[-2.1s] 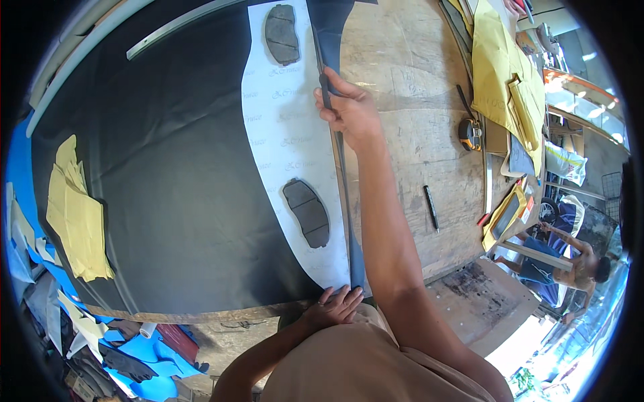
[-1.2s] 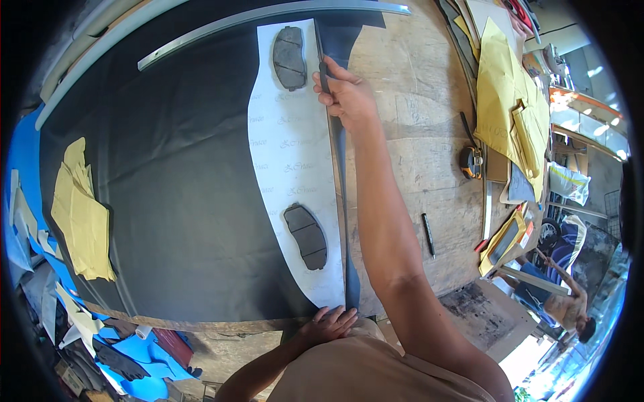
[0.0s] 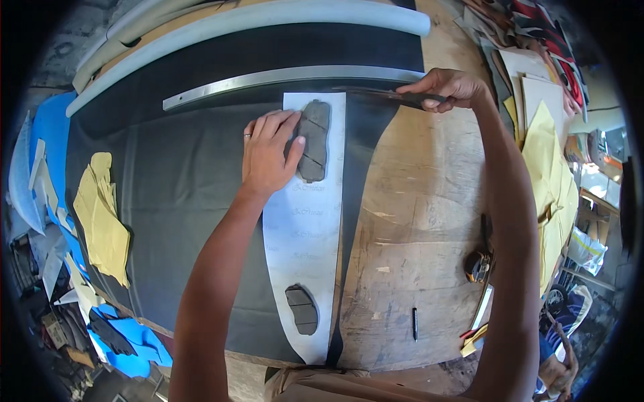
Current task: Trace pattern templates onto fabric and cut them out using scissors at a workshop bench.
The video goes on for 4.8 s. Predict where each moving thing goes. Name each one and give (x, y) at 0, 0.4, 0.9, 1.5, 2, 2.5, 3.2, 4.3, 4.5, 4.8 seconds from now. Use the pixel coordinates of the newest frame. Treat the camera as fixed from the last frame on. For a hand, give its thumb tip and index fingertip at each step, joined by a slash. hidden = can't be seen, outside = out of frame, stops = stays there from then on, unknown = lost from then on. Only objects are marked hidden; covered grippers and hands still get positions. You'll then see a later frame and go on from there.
black-handled scissors: (401, 96) (390, 99) (384, 99) (364, 96) (354, 96) (430, 110) (426, 145) (446, 268) (413, 346) (388, 358)
narrow black fabric offcut strip: (354, 191) (354, 191) (354, 191) (354, 191) (354, 191) (354, 191) (359, 190) (247, 382) (235, 399) (235, 366)
right hand: (422, 104)/(396, 94) (420, 110)/(391, 98) (411, 111)/(384, 98) (395, 109)/(364, 96) (375, 108)/(350, 95) (455, 126)/(428, 110) (448, 158)/(420, 143) (445, 300)/(448, 268) (416, 363)/(417, 342) (397, 373)/(392, 358)

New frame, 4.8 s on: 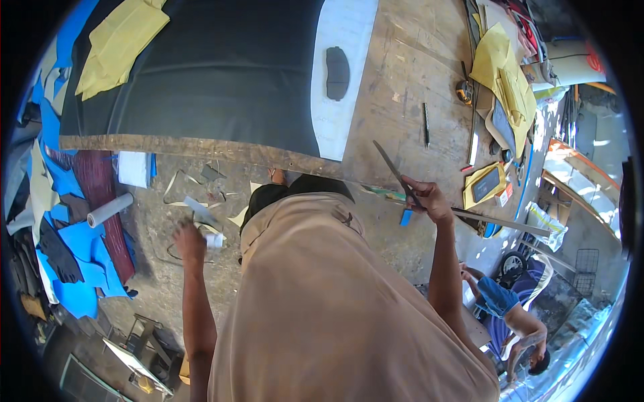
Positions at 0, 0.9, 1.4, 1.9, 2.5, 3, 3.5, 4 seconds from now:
black-handled scissors: (399, 178) (373, 166) (370, 166) (366, 167) (358, 164) (351, 190) (320, 193) (315, 193)
left hand: (198, 229)/(194, 222) (333, 165)/(335, 165) (336, 165)/(337, 166) (337, 165)/(337, 166) (337, 167)/(339, 167) (288, 130)/(292, 118) (295, 135)/(320, 125) (292, 140)/(319, 125)
right hand: (411, 199)/(404, 178) (397, 177)/(378, 165) (395, 180)/(374, 166) (393, 182)/(371, 167) (384, 179)/(361, 166) (374, 214)/(360, 194) (327, 223)/(324, 200) (315, 224)/(318, 200)

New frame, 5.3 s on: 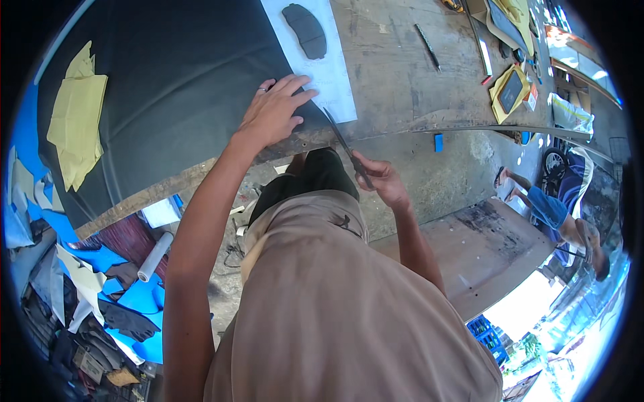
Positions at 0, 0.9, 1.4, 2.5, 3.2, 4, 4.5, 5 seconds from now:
black-handled scissors: (348, 151) (346, 140) (339, 132) (325, 121) (310, 103) (296, 80) (298, 69) (290, 62)
left hand: (294, 115)/(313, 92) (285, 107)/(311, 90) (277, 92)/(303, 81) (269, 59)/(287, 58) (264, 34)/(278, 35) (270, 20)/(270, 25) (271, 80)/(278, 63) (301, 127)/(300, 96)
right hand: (360, 181)/(353, 155) (363, 171)/(352, 144) (358, 162)/(346, 135) (336, 149)/(328, 122) (319, 133)/(314, 107) (302, 107)/(299, 82) (311, 89)/(303, 72) (298, 88)/(293, 67)

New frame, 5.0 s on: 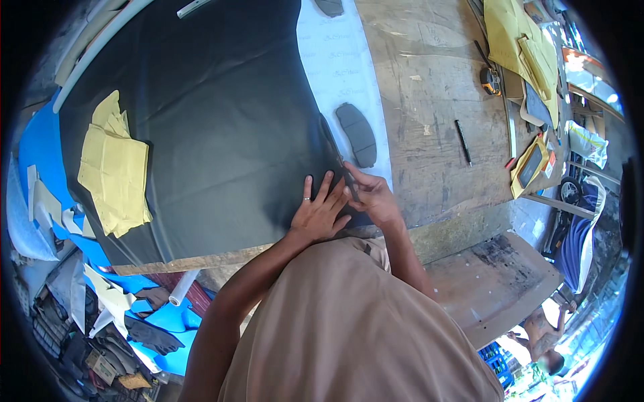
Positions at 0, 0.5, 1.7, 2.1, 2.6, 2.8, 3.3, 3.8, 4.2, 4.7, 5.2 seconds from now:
black-handled scissors: (340, 161) (330, 133) (301, 78) (291, 61) (291, 43) (295, 36) (307, 29) (309, 14) (305, 4) (340, 25) (489, 136)
left hand: (346, 216)/(346, 187) (348, 219)/(350, 188) (345, 224)/(347, 202) (341, 230)/(343, 211) (334, 232)/(336, 217) (336, 231)/(338, 215) (344, 224)/(347, 201) (347, 224)/(349, 195) (346, 224)/(349, 195) (347, 222)/(350, 189) (365, 132)/(331, 119)
right hand: (348, 191)/(343, 164) (341, 173)/(335, 143) (301, 109)/(303, 85) (285, 92)/(291, 72) (279, 67)/(287, 53) (286, 60)/(293, 49) (306, 47)/(307, 35) (310, 34)/(309, 21) (305, 22)/(304, 10) (343, 53)/(341, 30) (482, 159)/(484, 157)

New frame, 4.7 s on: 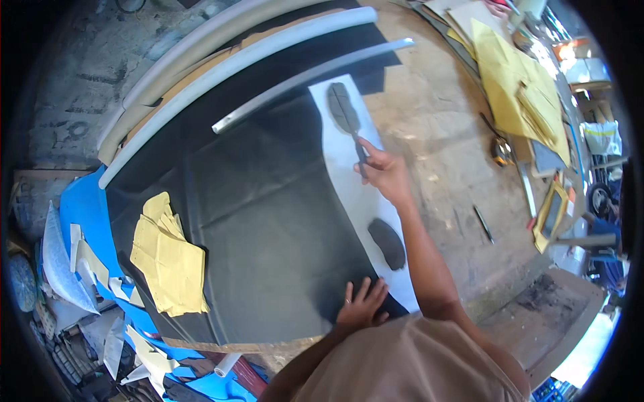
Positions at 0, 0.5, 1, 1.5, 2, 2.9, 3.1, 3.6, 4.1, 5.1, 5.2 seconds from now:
black-handled scissors: (356, 143) (505, 203) (507, 208) stops
dark brake pad weight: (386, 244) (387, 240) (390, 193) (335, 106) (412, 103) (452, 122) stops
grey brake pad weight: (342, 108) (342, 108) (342, 108) (328, 118) (402, 113) (453, 126) stops
black marker pen: (484, 224) (484, 224) (483, 225) (477, 226) (478, 224) (478, 218) (477, 218) (483, 214) (479, 213) (436, 207) (384, 228)
white-backed fabric pattern template: (362, 183) (362, 183) (362, 183) (362, 183) (362, 183) (363, 197) (387, 199) (337, 223) (335, 243) (315, 287) (308, 291)
cut black fabric panel: hidden hidden hidden hidden hidden hidden (387, 193) (342, 239) (329, 221) stops
left hand: (385, 312)/(386, 284) (393, 235)/(362, 227) (361, 173)/(373, 185) (331, 109)/(307, 116) (410, 120)/(388, 111) (397, 237)/(401, 233) (411, 237)/(417, 234) (241, 231)/(230, 227) (371, 242)/(357, 247) (301, 307)/(300, 313) (253, 296)/(261, 302)
right hand: (363, 169)/(358, 144) (502, 226)/(504, 223) (483, 238)/(487, 229) (475, 238)/(479, 228) (476, 237)/(480, 228) (478, 223)/(481, 218) (478, 223)/(480, 218) (480, 220)/(483, 215) (479, 219)/(482, 214) (433, 212)/(431, 206) (388, 233)/(385, 227)

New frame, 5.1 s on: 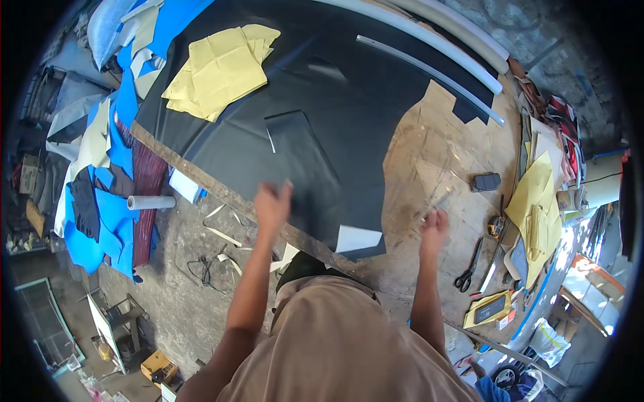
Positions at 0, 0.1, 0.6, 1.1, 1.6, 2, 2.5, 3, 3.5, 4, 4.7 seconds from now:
black marker pen: (435, 208) (399, 183) (327, 183) (348, 76) (342, 70) (342, 69) (344, 72) (369, 154) (362, 183) (319, 197) (298, 223)
white-backed fabric pattern template: (307, 181) (297, 180) (294, 165) (304, 157) (304, 157) (304, 157) (304, 157) (304, 157) (298, 172) (283, 185) (274, 196)
cut black fabric panel: (347, 161) (347, 161) (347, 161) (347, 161) (347, 161) (347, 161) (347, 161) (347, 161) (350, 164) (326, 159) (279, 190)
left hand: (284, 184)/(271, 191) (260, 142)/(254, 155) (268, 108)/(265, 109) (316, 88)/(313, 70) (319, 97)/(315, 72) (319, 97)/(315, 72) (319, 97)/(315, 73) (295, 127)/(287, 129) (296, 187)/(281, 190) (275, 212)/(259, 209) (264, 217)/(265, 220)
right hand: (429, 211)/(429, 207) (395, 191)/(395, 187) (327, 194)/(327, 191) (336, 83)/(334, 77) (328, 76)/(327, 74) (330, 75)/(329, 74) (334, 75)/(332, 73) (363, 147)/(365, 141) (362, 183)/(372, 172) (328, 192)/(323, 185) (289, 221)/(293, 214)

